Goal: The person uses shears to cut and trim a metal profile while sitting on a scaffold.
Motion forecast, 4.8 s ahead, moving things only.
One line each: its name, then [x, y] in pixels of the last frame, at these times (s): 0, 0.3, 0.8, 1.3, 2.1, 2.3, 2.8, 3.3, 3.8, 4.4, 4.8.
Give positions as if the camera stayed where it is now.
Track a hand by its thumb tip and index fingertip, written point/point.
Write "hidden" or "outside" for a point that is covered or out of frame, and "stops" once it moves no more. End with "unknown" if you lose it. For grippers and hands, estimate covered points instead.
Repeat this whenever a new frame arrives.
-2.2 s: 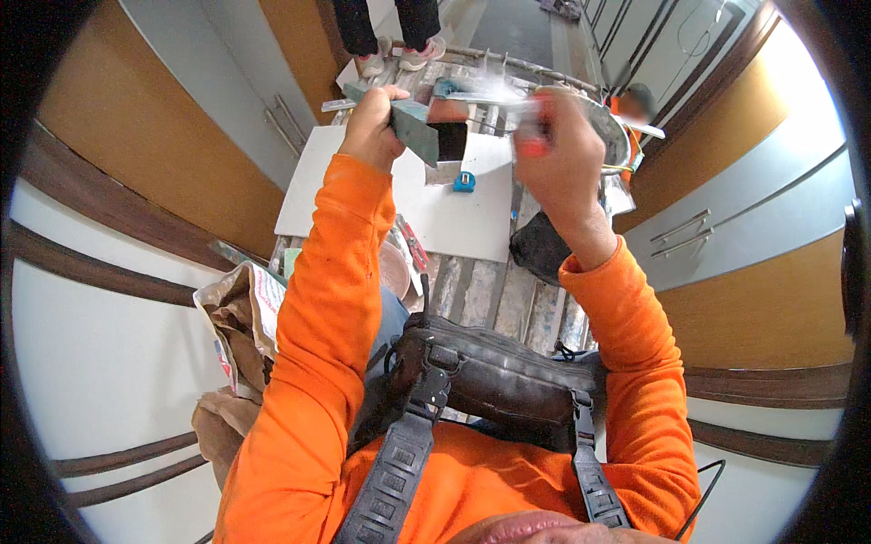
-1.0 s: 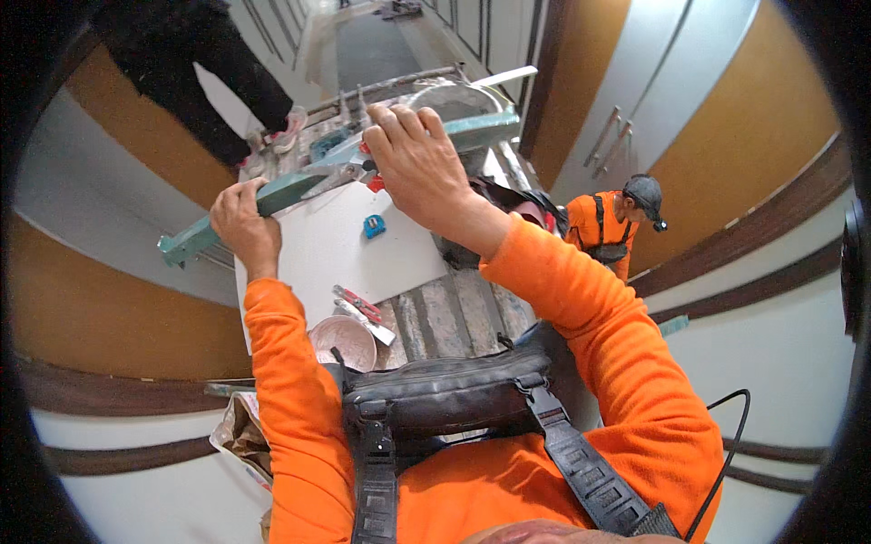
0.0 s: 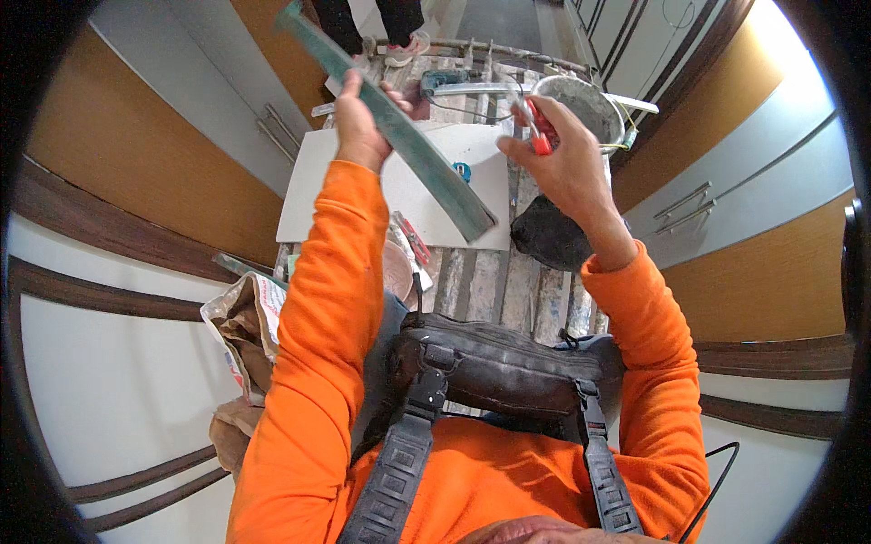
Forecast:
green metal profile: [391, 125] [370, 126] [376, 128] [373, 134] [370, 138] [372, 125] [370, 131] [368, 134] [377, 147] [389, 150] [386, 144]
red-handled metal shears: [531, 122] [538, 166] [517, 183] [495, 217] [503, 180] [518, 152] [491, 175] [490, 172] [476, 219] [484, 211] [491, 175]
left hand: [353, 69]/[383, 82] [322, 89]/[348, 91] [331, 85]/[356, 91] [340, 71]/[364, 84] [340, 77]/[367, 86] [330, 77]/[347, 86] [340, 84]/[339, 89] [335, 92]/[329, 94] [366, 77]/[338, 57] [375, 74]/[373, 74] [381, 89]/[386, 95]
right hand: [506, 143]/[523, 113] [537, 183]/[554, 154] [530, 201]/[537, 176] [507, 233]/[510, 215] [498, 216]/[488, 190] [518, 172]/[522, 137] [513, 180]/[509, 144] [514, 176]/[513, 148] [498, 231]/[498, 212] [496, 232]/[482, 207] [487, 196]/[484, 161]

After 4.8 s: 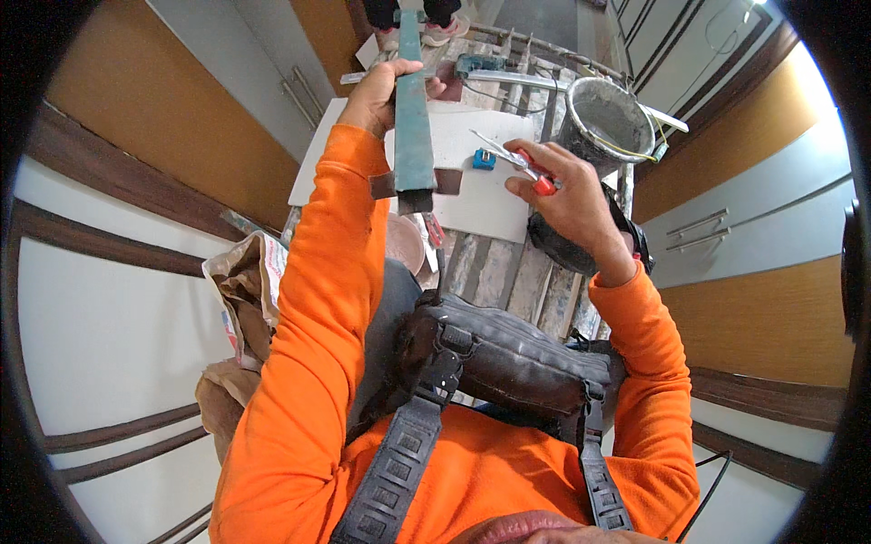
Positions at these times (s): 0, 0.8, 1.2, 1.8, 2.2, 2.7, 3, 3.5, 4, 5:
green metal profile: [412, 120] [405, 94] [398, 77] [410, 93] [418, 96] [421, 99] [405, 105] [432, 113] [435, 116] [421, 83]
red-handled metal shears: [521, 163] [547, 149] [500, 59] [516, 110] [517, 122] [530, 114] [525, 120] [496, 129] [499, 119] [516, 91]
left hand: [414, 63]/[419, 70] [387, 56]/[401, 60] [347, 53]/[372, 42] [386, 55]/[398, 63] [397, 59]/[406, 67] [393, 61]/[398, 69] [410, 62]/[411, 69] [425, 73]/[429, 80] [434, 77]/[437, 83] [375, 69]/[382, 64]
right hand: [514, 184]/[515, 148] [544, 163]/[559, 133] [528, 82]/[561, 56] [507, 149]/[499, 127] [508, 161]/[500, 142] [507, 144]/[512, 150] [515, 150]/[513, 133] [485, 161]/[485, 138] [485, 151]/[497, 147] [520, 120]/[541, 93]

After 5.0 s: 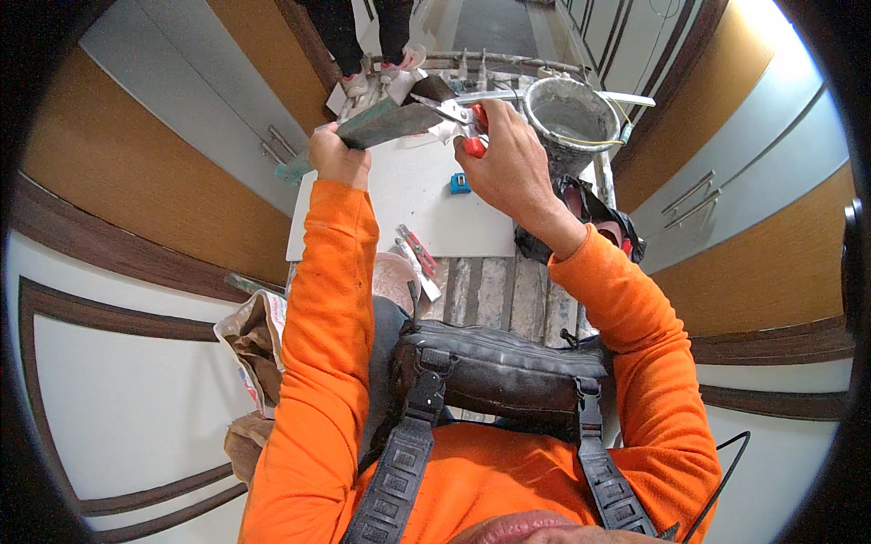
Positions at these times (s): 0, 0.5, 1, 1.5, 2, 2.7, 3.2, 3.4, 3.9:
green metal profile: [381, 125] [386, 121] [378, 126] [385, 126] [392, 129] [371, 126] [371, 141] [358, 142] [363, 147]
red-handled metal shears: [459, 116] [471, 114] [469, 119] [482, 120] [479, 118] [504, 113] [584, 17] [652, 11] [681, 30]
right hand: [468, 142]/[482, 111] [479, 140]/[490, 120] [472, 138]/[488, 118] [479, 140]/[494, 127] [474, 142]/[492, 124] [493, 131]/[504, 100] [539, 16]/outside outside [646, 20]/outside

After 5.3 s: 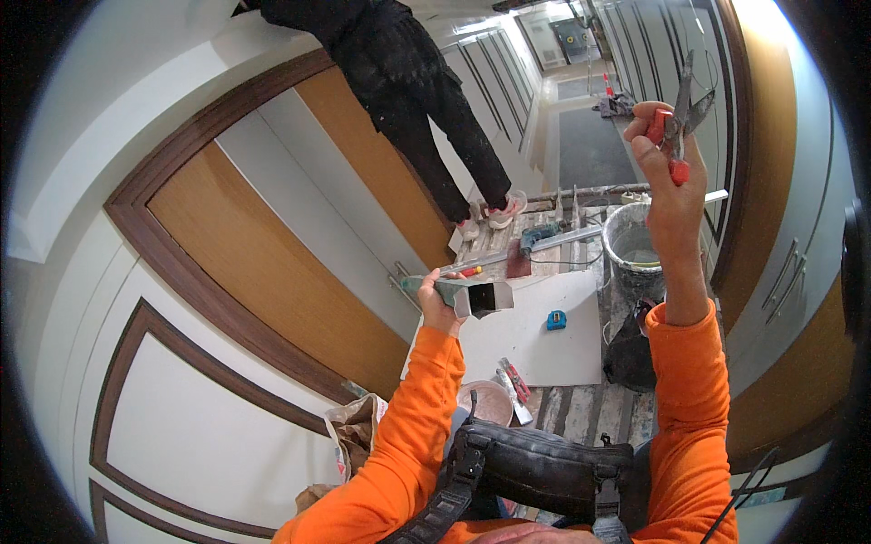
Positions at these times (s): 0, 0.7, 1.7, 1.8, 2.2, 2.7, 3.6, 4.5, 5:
red-handled metal shears: [676, 132] [660, 134] [653, 135] [651, 135] [650, 135] [647, 137] [653, 135] [642, 141] [646, 140]
right hand: [641, 140]/[639, 114] [628, 146]/[628, 119] [622, 150]/[619, 124] [622, 151]/[619, 123] [620, 151]/[618, 122] [620, 154]/[619, 125] [623, 150]/[623, 121] [617, 160]/[614, 128] [619, 156]/[620, 128]

